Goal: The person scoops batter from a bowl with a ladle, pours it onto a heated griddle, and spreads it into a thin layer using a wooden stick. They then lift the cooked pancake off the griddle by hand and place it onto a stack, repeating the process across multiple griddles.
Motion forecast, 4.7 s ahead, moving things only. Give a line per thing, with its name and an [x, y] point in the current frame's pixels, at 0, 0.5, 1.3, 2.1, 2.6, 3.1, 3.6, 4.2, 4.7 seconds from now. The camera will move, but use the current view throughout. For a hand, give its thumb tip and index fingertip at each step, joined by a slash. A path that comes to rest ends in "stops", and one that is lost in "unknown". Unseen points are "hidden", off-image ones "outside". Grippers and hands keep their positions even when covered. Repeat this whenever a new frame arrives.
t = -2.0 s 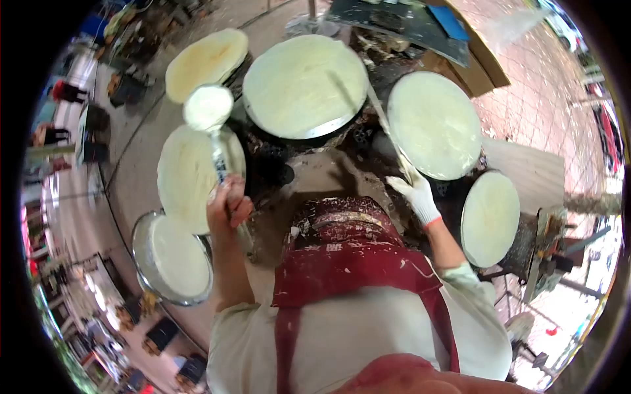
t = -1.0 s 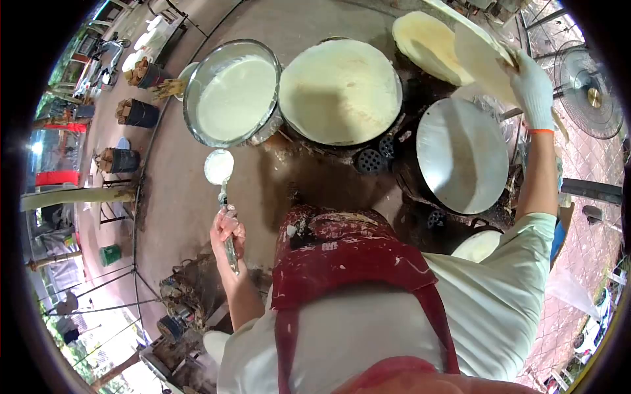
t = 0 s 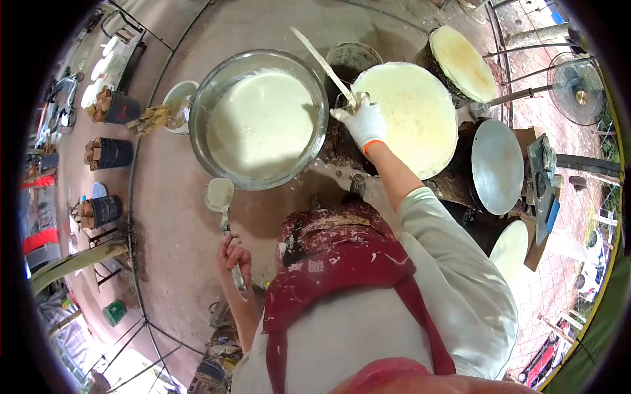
metal ladle: [225, 223] [233, 197] [314, 118] [272, 138] [277, 152] [259, 204] [170, 107] [382, 87] [430, 106]
long wooden spreading stick: [335, 79] [365, 51] [493, 90] [417, 132] [335, 192] [299, 245] [343, 189] [436, 169] [453, 151]
thin round pancake: [406, 119] [435, 119] hidden hidden hidden hidden hidden hidden hidden
thin round pancake: hidden hidden [468, 55] [469, 72] stops
left hand: [224, 236]/[231, 235] [233, 211]/[241, 210] [303, 139]/[312, 141] [256, 156]/[254, 158] [271, 164]/[266, 174] [253, 210]/[261, 216] [166, 111]/[170, 120] [370, 85]/[378, 98] [427, 128]/[423, 123]
right hand: [344, 111]/[363, 100] [416, 73]/[418, 73] [495, 79]/[499, 82] [421, 162]/[428, 156] [340, 244]/[348, 235] [313, 288]/[313, 280] [334, 249]/[345, 235] [426, 218]/[428, 207] [443, 185]/[451, 180]

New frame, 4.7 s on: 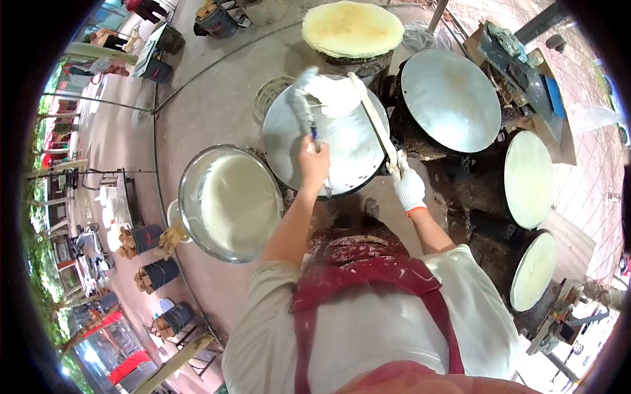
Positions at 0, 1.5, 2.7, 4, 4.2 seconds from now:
metal ladle: [311, 120] [249, 205] [264, 181] [236, 272] [247, 269]
long wooden spreading stick: [380, 128] [345, 111] [337, 121] [336, 171] [316, 185]
left hand: [322, 141]/[317, 138] [268, 214]/[271, 218] [275, 198]/[272, 201] [251, 281]/[252, 283] [263, 278]/[265, 281]
right hand: [389, 168]/[398, 156] [376, 128]/[371, 126] [378, 114]/[368, 111] [338, 194]/[344, 200] [346, 209]/[356, 208]

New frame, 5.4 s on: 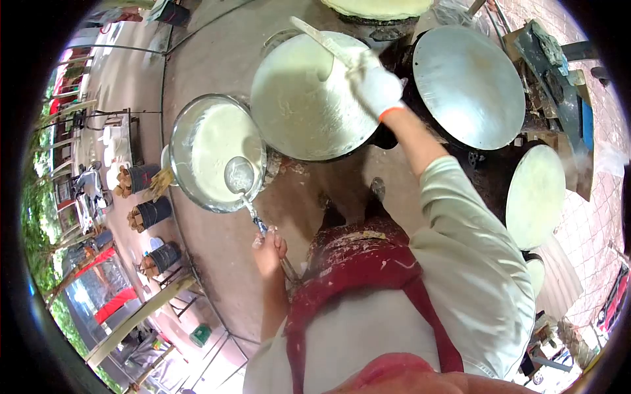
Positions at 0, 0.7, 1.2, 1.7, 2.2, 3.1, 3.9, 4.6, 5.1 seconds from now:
metal ladle: [250, 211] [281, 96] [275, 122] [261, 106] [507, 70] [396, 50] [401, 80] [399, 68] [422, 81]
long wooden spreading stick: [340, 54] [382, 127] [336, 133] [327, 153] [537, 133] [504, 93] [498, 95] [489, 76] [485, 86]
left hand: [271, 227]/[273, 229] [294, 115]/[291, 123] [286, 132]/[281, 139] [258, 123]/[255, 130] [498, 77]/[498, 85] [399, 75]/[396, 82] [410, 106]/[409, 113] [405, 89]/[403, 98] [417, 104]/[409, 98]
right hand: [357, 78]/[372, 68] [393, 146]/[390, 142] [347, 176]/[348, 169] [345, 181]/[346, 173] [515, 181]/[523, 173] [505, 129]/[500, 131] [514, 129]/[508, 127] [521, 111]/[513, 102] [517, 118]/[508, 109]

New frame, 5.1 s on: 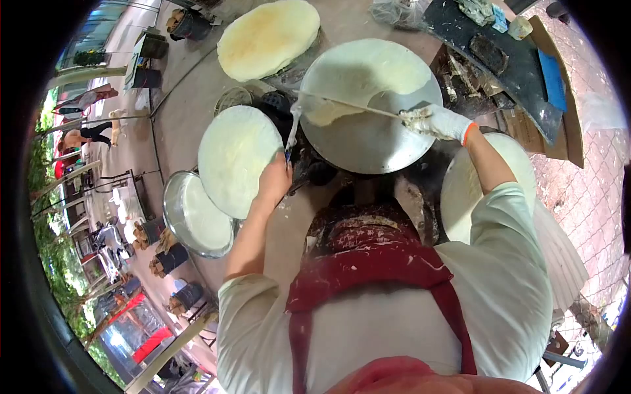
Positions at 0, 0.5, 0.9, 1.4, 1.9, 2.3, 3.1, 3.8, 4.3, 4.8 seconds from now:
metal ladle: [291, 140] [292, 171] [228, 183] [243, 194] [268, 204] [282, 198] [328, 159] [348, 140] [343, 146] [307, 148]
long wooden spreading stick: [365, 108] [360, 153] [339, 141] [375, 158] [412, 135] [413, 126] [431, 151] [398, 149] [374, 177] [369, 194]
left hand: [289, 165]/[283, 161] [282, 198]/[280, 195] [235, 207]/[236, 205] [253, 218]/[255, 218] [282, 225]/[285, 228] [294, 218]/[295, 223] [338, 176]/[335, 184] [354, 149]/[354, 157] [352, 153]/[346, 160] [288, 149]/[293, 158]
right hand: [414, 127]/[405, 118] [360, 190]/[356, 185] [327, 163]/[333, 167] [371, 185]/[379, 193] [420, 178]/[423, 180] [428, 173]/[443, 162] [434, 181]/[428, 174] [407, 191]/[403, 184] [376, 206]/[374, 198] [368, 227]/[378, 218]

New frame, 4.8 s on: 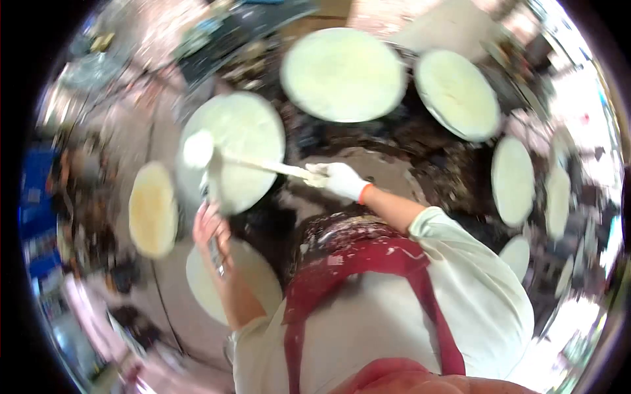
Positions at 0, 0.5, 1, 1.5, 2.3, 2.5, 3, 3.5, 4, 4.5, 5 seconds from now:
metal ladle: [205, 192] [384, 123] [476, 93] [487, 81] [546, 159] [548, 161] [527, 140] [522, 157] [502, 225] [364, 361] [280, 348]
long wooden spreading stick: [281, 168] [517, 127] [505, 95] [566, 125] [547, 206] [545, 197] [580, 202] [598, 218] [562, 181] [466, 181] [318, 306]
thin round pancake: [456, 95] [456, 95] [462, 103] [514, 107] [516, 191] [512, 190] [553, 190] hidden hidden hidden hidden
thin round pancake: [513, 180] [513, 180] [513, 180] [513, 180] hidden hidden hidden [609, 207] [581, 213] [557, 240] hidden
left hand: [200, 207]/[206, 206] [362, 141]/[384, 144] [469, 100]/[482, 109] [478, 79]/[487, 89] [545, 160]/[549, 169] [545, 161]/[550, 171] [523, 139]/[527, 148] [517, 164]/[523, 169] [498, 244]/[506, 246] [366, 366]/[371, 366] [291, 355]/[291, 356]
right hand: [311, 181]/[310, 170] [501, 155]/[508, 148] [502, 118]/[508, 112] [555, 131]/[557, 129] [537, 217]/[541, 221] [534, 215]/[537, 216] [574, 203]/[574, 199] [605, 205]/[607, 201] [564, 206]/[566, 204] [470, 221]/[474, 206] [362, 316]/[353, 305]

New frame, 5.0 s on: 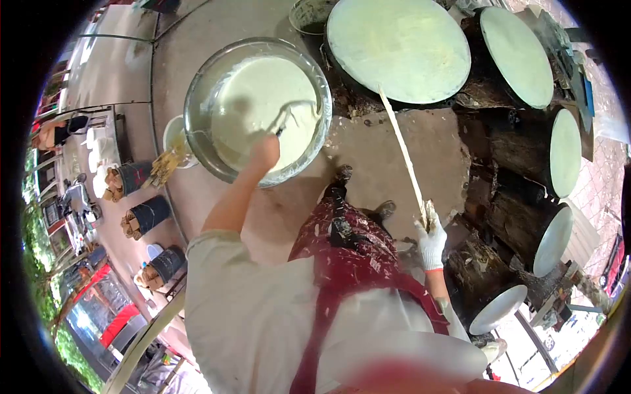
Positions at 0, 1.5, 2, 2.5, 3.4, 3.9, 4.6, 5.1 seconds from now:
metal ladle: [283, 123] [165, 180] [186, 198] [201, 168] [168, 188] [170, 143] [494, 247] [562, 319]
long wooden spreading stick: [406, 160] [498, 350] hidden hidden hidden [486, 279] [488, 317] [493, 317]
left hand: [275, 143]/[271, 145] [164, 178]/[171, 189] [181, 203]/[193, 207] [188, 183]/[201, 182] [163, 206]/[176, 209] [178, 154]/[187, 160] [482, 235]/[482, 256] [564, 312]/[559, 322]
right hand: [418, 221]/[430, 204] [519, 386]/[530, 364] outside outside outside [491, 287]/[500, 275] [446, 311]/[451, 309] [468, 328]/[467, 327]

